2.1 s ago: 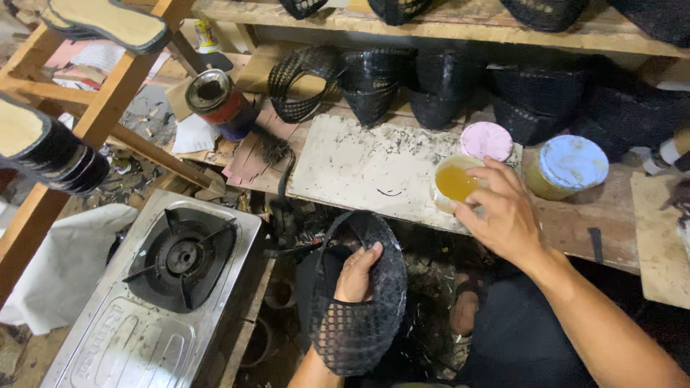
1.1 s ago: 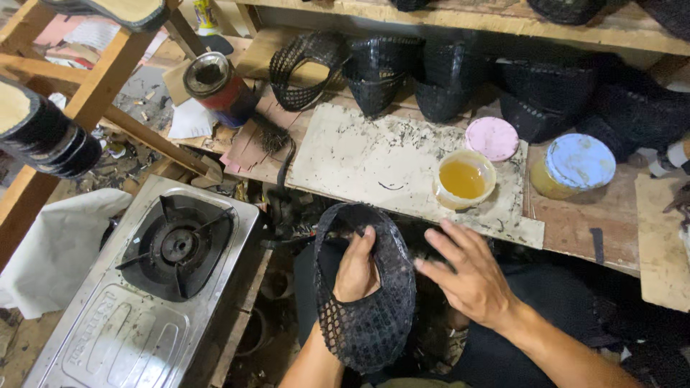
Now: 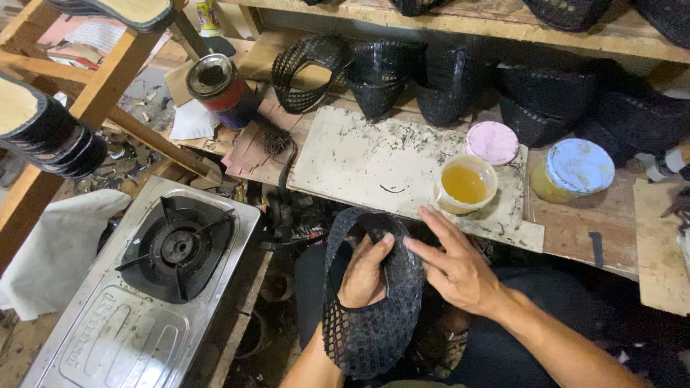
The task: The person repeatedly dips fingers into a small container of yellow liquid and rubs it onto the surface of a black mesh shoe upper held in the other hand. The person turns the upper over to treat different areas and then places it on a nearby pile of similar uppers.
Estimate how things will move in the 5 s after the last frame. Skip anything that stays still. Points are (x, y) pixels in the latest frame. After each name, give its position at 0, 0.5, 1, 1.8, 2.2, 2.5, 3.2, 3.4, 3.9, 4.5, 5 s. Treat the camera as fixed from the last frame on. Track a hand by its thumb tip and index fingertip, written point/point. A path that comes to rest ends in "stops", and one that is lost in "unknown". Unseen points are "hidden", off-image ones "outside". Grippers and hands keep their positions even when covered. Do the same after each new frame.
black mesh shoe upper: (373, 293) (361, 287) (372, 294) (389, 288) (403, 312) (358, 261) (314, 65) (313, 58) stops
left hand: (384, 239)/(396, 229) (371, 224)/(383, 217) (381, 237)/(393, 224) (371, 243)/(360, 215) (345, 304)/(347, 268) (285, 257)/(280, 241) (308, 75)/(264, 67) (325, 151)/(297, 129) (373, 271)/(382, 233) (505, 356)/(514, 312) (475, 303)/(476, 278)
right hand: (428, 269)/(407, 244) (435, 285)/(413, 273) (439, 263)/(413, 240) (433, 309)/(446, 244) (450, 320)/(442, 254) (465, 295)/(476, 251) (442, 287)/(432, 262) (432, 299)/(429, 269) (511, 303)/(448, 256) (664, 331)/(599, 234) (570, 294)/(581, 268)

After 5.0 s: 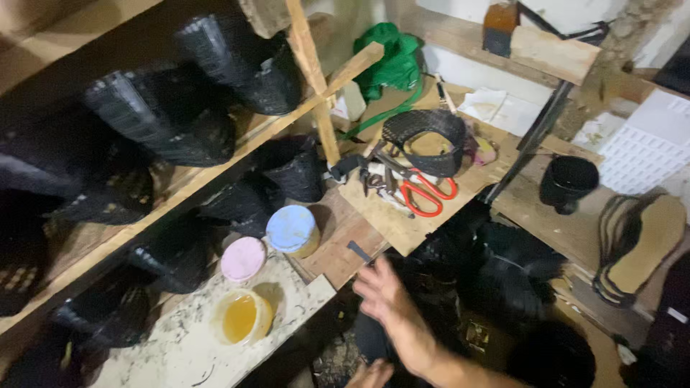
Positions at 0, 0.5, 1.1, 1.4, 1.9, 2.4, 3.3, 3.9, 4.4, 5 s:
stack of black mesh shoe uppers: (552, 356) (552, 356) (552, 356) (552, 356) (567, 366) (540, 366) outside outside outside outside
left hand: (386, 341)/(370, 320) (375, 375)/(360, 353) outside/(351, 383) outside outside outside outside outside outside outside
right hand: (380, 298)/(383, 259) (429, 161)/(481, 103) (495, 378)/(480, 333) outside/(545, 382) (543, 383)/(543, 332) (539, 377)/(543, 320) (483, 330)/(439, 339) outside/(404, 370) outside/(399, 365) (426, 319)/(392, 287)

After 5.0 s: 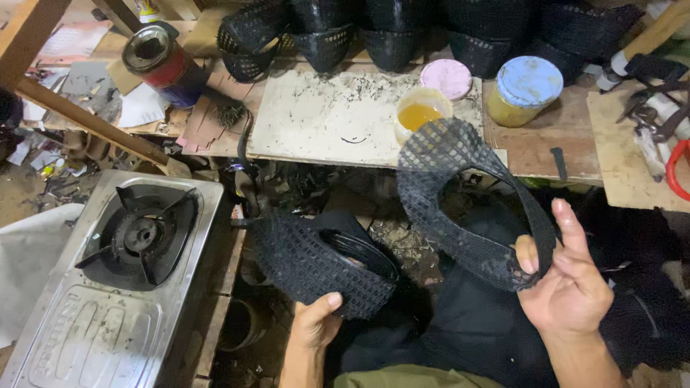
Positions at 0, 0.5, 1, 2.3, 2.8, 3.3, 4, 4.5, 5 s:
stack of black mesh shoe uppers: (323, 264) (318, 275) (314, 281) (311, 270) (313, 269) (332, 266) (353, 262) (310, 272) (308, 273)
black mesh shoe upper: (472, 203) (432, 217) (387, 214) (443, 149) (496, 129) (622, 122) (567, 122) stops
black mesh shoe upper: hidden hidden hidden hidden hidden hidden hidden (431, 176) (413, 164)
left hand: (336, 297)/(338, 263) (327, 316)/(327, 272) (325, 327)/(322, 281) (325, 300)/(316, 268) (327, 297)/(318, 264) (322, 301)/(332, 267) (364, 299)/(361, 258) (326, 301)/(323, 265) (322, 302)/(321, 269)
right hand: (565, 261)/(557, 212) (543, 250)/(531, 188) (532, 223)/(504, 170) (526, 181)/(526, 158) (565, 171)/(574, 132) (612, 197)/(624, 176) (434, 285)/(433, 256) (528, 232)/(521, 186) (519, 202)/(481, 172)

